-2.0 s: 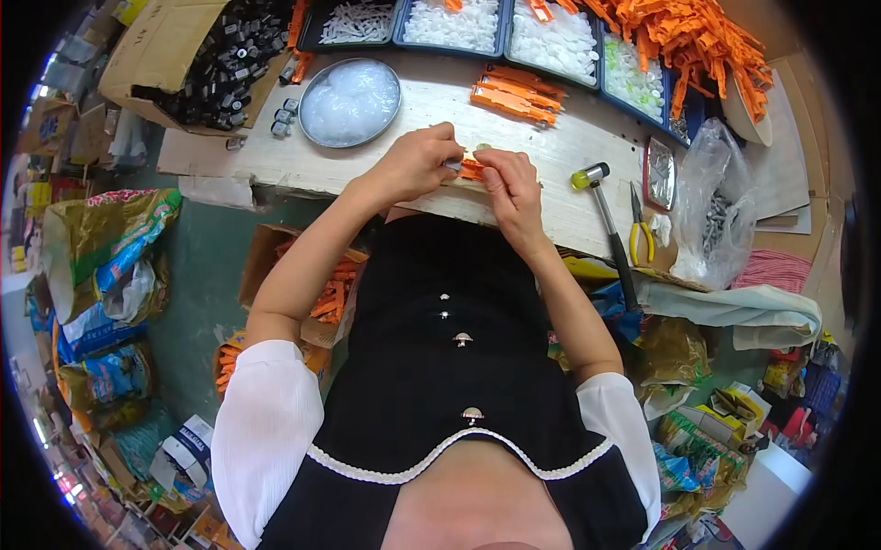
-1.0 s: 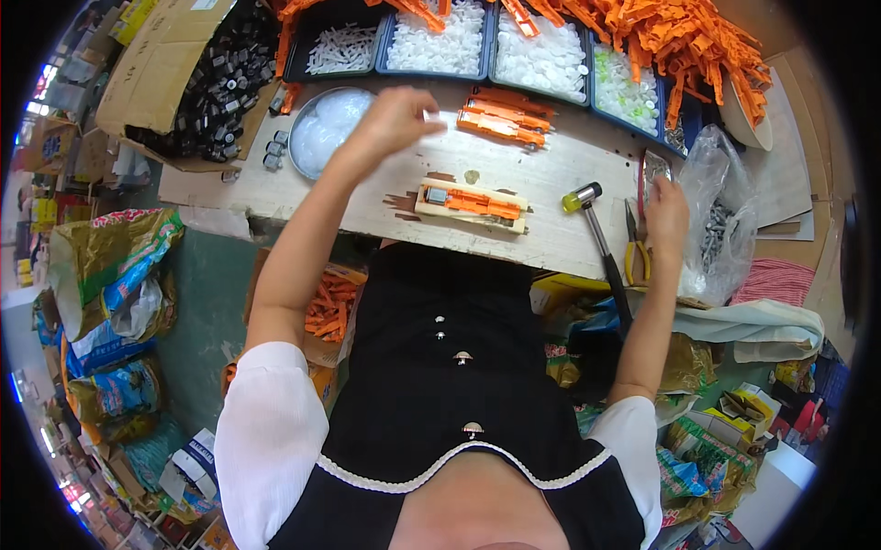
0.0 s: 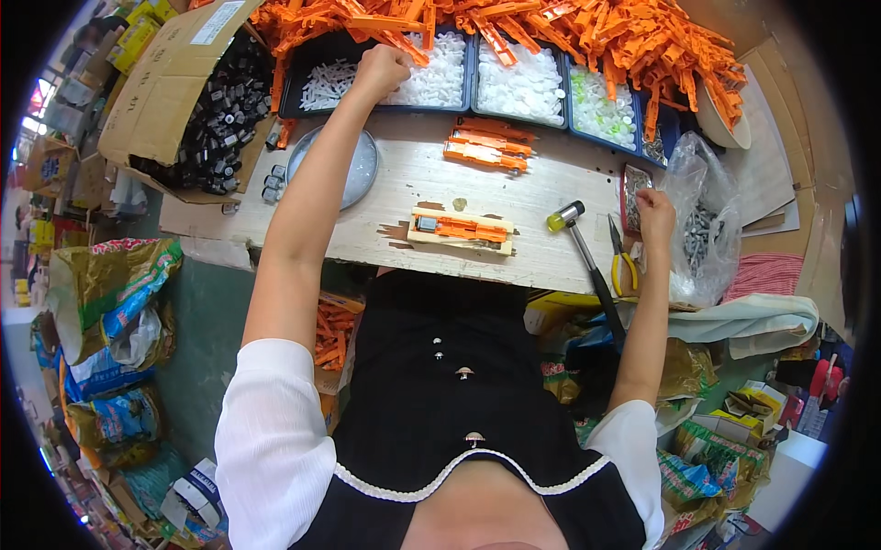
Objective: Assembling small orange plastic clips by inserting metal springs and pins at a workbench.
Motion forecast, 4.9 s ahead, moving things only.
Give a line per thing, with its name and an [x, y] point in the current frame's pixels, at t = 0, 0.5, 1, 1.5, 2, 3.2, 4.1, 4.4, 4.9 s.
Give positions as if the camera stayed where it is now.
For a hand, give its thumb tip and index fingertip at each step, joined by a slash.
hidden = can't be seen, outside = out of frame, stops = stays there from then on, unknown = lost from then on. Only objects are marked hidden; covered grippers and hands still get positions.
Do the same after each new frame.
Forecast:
small white plastic gear: hidden hidden [430, 108] [350, 328] hidden hidden hidden hidden hidden
small white plastic gear: hidden hidden hidden hidden hidden [420, 84] [448, 218] [447, 234] [443, 229]
left hand: [407, 74]/[406, 74] [422, 79]/[415, 71] [423, 102]/[431, 95] [346, 320]/[349, 321] [300, 255]/[308, 248] [418, 93]/[423, 85] [439, 217]/[443, 205] [446, 237]/[451, 215] [441, 236]/[447, 218]
right hand: [641, 199]/[641, 194] [637, 192]/[638, 190] [624, 186]/[622, 182] [620, 193]/[619, 190] [624, 189]/[623, 186] [581, 198]/[580, 197] [465, 223]/[466, 218] [458, 230]/[455, 222] [461, 231]/[460, 225]

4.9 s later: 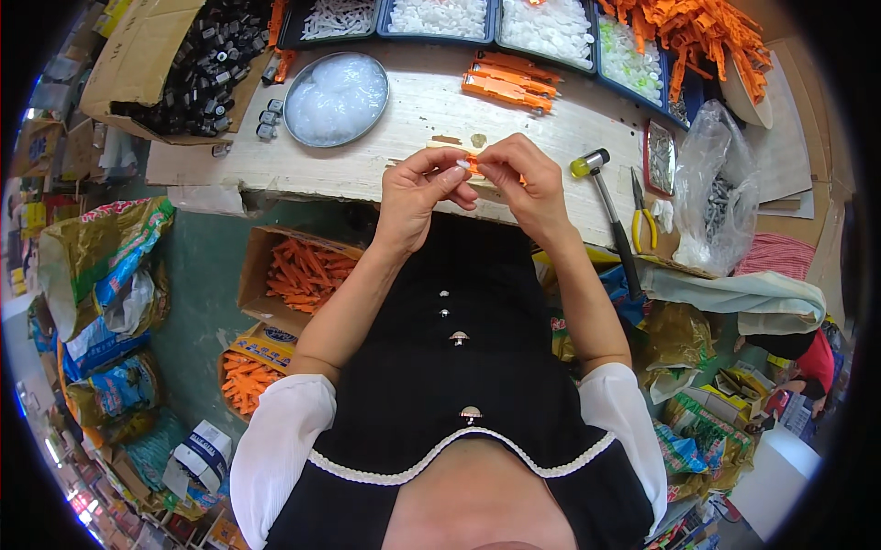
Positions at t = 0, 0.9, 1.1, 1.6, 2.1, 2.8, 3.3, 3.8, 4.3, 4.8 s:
small white plastic gear: hidden hidden hidden hidden hidden [494, 161] [476, 150] [462, 160] hidden hidden
left hand: [460, 171]/[467, 153] [452, 154]/[454, 142] [454, 155]/[453, 146] [495, 84]/[491, 78] [525, 25]/[526, 22] [489, 168]/[499, 152] [465, 155]/[470, 152] [457, 161]/[459, 140] [469, 170]/[468, 158] [604, 103]/[602, 89]
right hand: [483, 167]/[483, 160] [474, 160]/[472, 155] [477, 160]/[472, 155] [563, 147]/[566, 146] [563, 154]/[566, 152] [504, 140]/[503, 134] [492, 153]/[492, 145] [482, 173]/[482, 167] [555, 154]/[553, 146] [651, 166]/[655, 161]

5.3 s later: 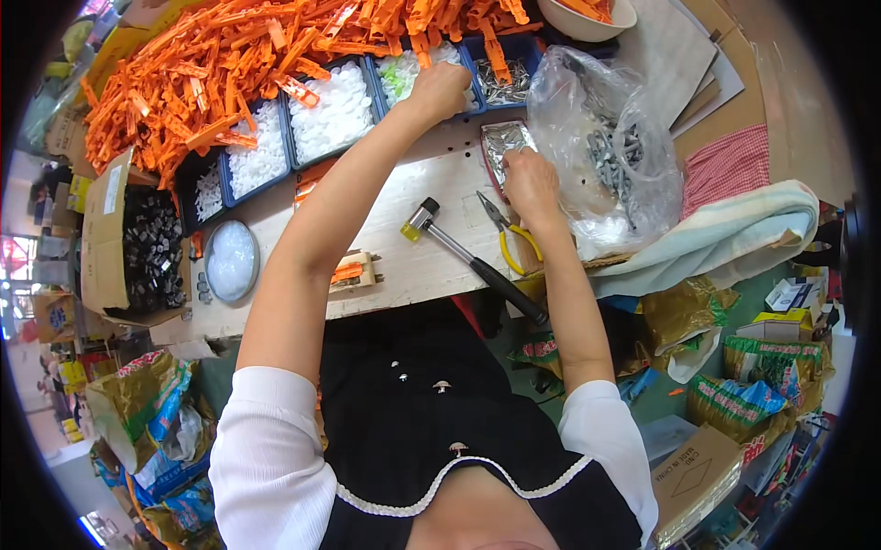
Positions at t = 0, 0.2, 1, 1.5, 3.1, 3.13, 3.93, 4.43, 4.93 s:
small white plastic gear: hidden hidden [406, 190] [348, 278] [332, 272] [332, 272] hidden hidden hidden
thin metal pin: hidden hidden [442, 191] [350, 275] hidden hidden hidden hidden hidden
left hand: [460, 100]/[460, 88] [459, 97]/[463, 92] [406, 199]/[417, 184] [342, 282]/[354, 272] [332, 279]/[327, 273] [332, 279]/[327, 273] [339, 275]/[335, 262] [340, 276]/[334, 276] [246, 204]/[240, 194]
right hand: [515, 166]/[510, 164] [513, 164]/[510, 161] [450, 185]/[450, 185] [349, 266]/[356, 264] [344, 270]/[341, 268] [343, 270]/[341, 268] [374, 246]/[375, 240] [662, 161]/[668, 161] [626, 178]/[628, 166]

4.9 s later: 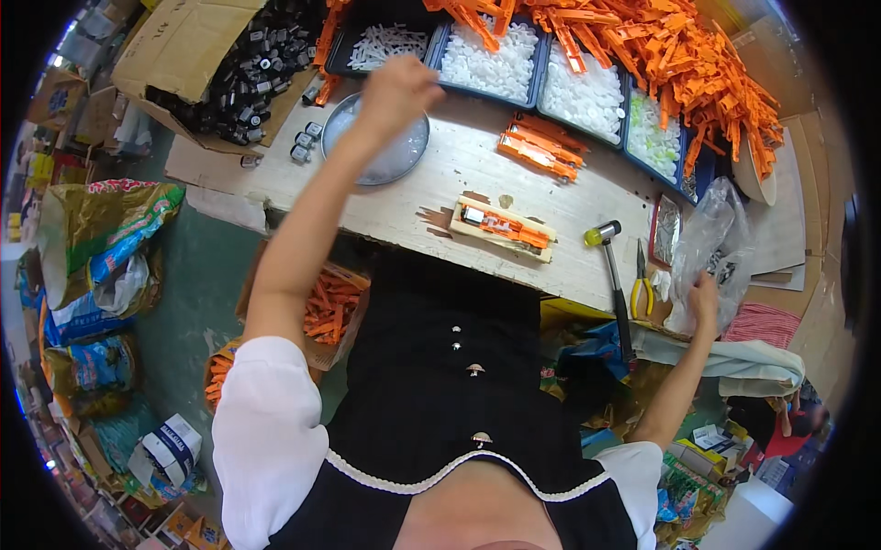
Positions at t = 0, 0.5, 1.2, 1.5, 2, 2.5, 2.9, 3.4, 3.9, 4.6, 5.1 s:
small white plastic rod: hidden hidden [362, 58] [359, 160] [367, 169] [477, 201] [487, 210] [489, 219] [498, 222] [492, 236] [515, 228]
grey plastic stem: hidden hidden hidden hidden [713, 277] [523, 225] [519, 223] [512, 228] [517, 230] [509, 242] [540, 239]
left hand: [436, 92]/[436, 77] [408, 60]/[405, 49] [376, 61]/[378, 49] [359, 163]/[361, 157] [365, 171]/[364, 168] [464, 206]/[471, 194] [477, 217]/[486, 202] [480, 214]/[485, 207] [489, 219]/[497, 211] [493, 220]/[497, 222] [495, 227]/[498, 212]
right hand: [695, 285]/[698, 276] [696, 290]/[695, 292] [698, 286]/[700, 278] [702, 282]/[704, 280] [708, 275]/[711, 272] [525, 237]/[534, 222] [521, 235]/[531, 224] [520, 240]/[529, 231] [521, 243]/[531, 233] [523, 253]/[526, 244] [551, 249]/[555, 237]

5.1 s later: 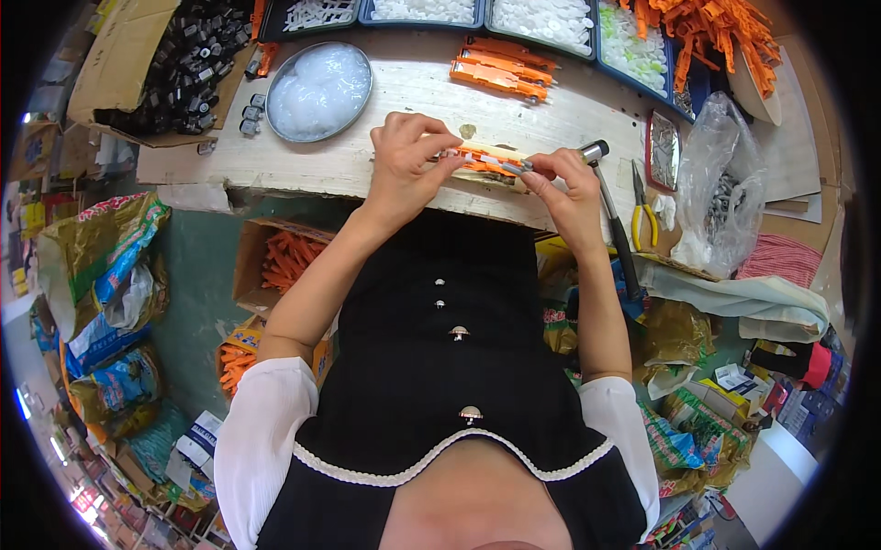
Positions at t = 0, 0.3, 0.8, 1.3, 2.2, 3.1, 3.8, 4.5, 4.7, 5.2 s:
small mallet with yellow tip: [611, 209] [611, 209] [611, 209] [611, 209] [611, 209] [611, 209] [607, 206] [580, 205] [571, 206] [575, 212]
orange plastic cover half: hidden hidden hidden hidden hidden [543, 145] [481, 160] stops
grey plastic stem: [512, 168] [505, 166] [497, 164] [494, 165] [498, 171] hidden hidden hidden hidden hidden
left hand: [458, 161]/[458, 144] [468, 164]/[466, 148] [468, 164]/[466, 151] [466, 167]/[467, 164] [458, 169]/[465, 163] [478, 166]/[488, 138] [420, 159]/[443, 142] [412, 160]/[466, 162] [415, 158]/[465, 161] [434, 165]/[460, 163]
right hand: [527, 177]/[531, 164] [519, 173]/[521, 163] [509, 171]/[514, 159] [529, 181]/[513, 168] [636, 60]/[636, 50] [523, 166]/[525, 129] [573, 178]/[579, 158] [546, 181]/[548, 168] [536, 180]/[535, 170] [532, 185]/[541, 186]

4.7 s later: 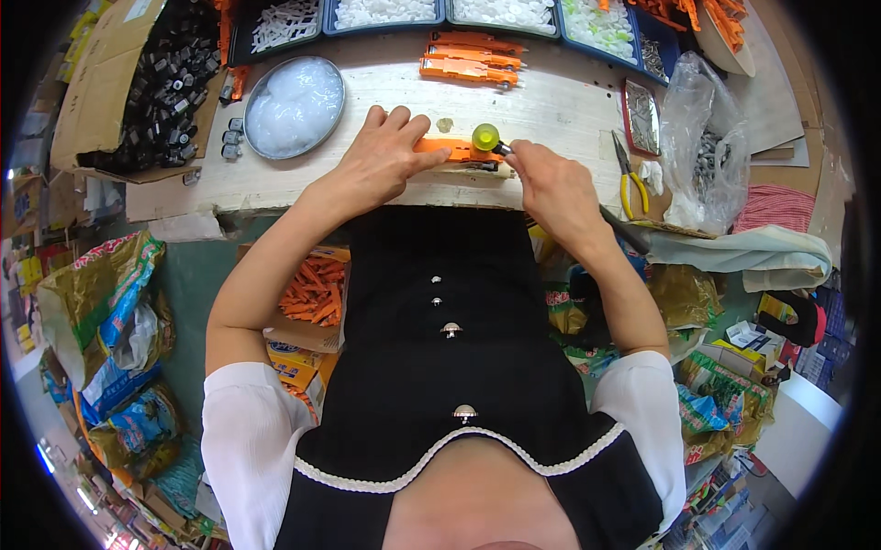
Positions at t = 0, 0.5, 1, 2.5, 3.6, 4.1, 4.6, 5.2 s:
small mallet with yellow tip: [557, 184] [562, 190] [527, 189] [605, 160] [588, 167] stops
orange plastic housing half: [458, 161] [458, 161] [458, 161] [463, 157] [468, 90] stops
orange plastic cover half: [457, 151] [457, 152] [460, 150] [461, 149] [469, 85] stops
orange plastic housing half: hidden hidden hidden hidden outside [462, 114] [470, 149] [437, 151]
small grey motor: [230, 151] [230, 151] [230, 151] [230, 151] [225, 154] [241, 148] [244, 156] [383, 143]
left hand: [396, 159]/[447, 155] [416, 164]/[441, 157] [411, 153]/[426, 116] [430, 165]/[446, 147] [241, 159]/[232, 149] [251, 158]/[241, 148] [248, 158]/[240, 153] [374, 142]/[375, 137]
right hand: [518, 164]/[516, 153] [515, 169]/[525, 168] [484, 160]/[486, 160] [571, 122]/[572, 115] outside [483, 126]/[467, 107] [414, 187]/[406, 138] [481, 141]/[478, 133]

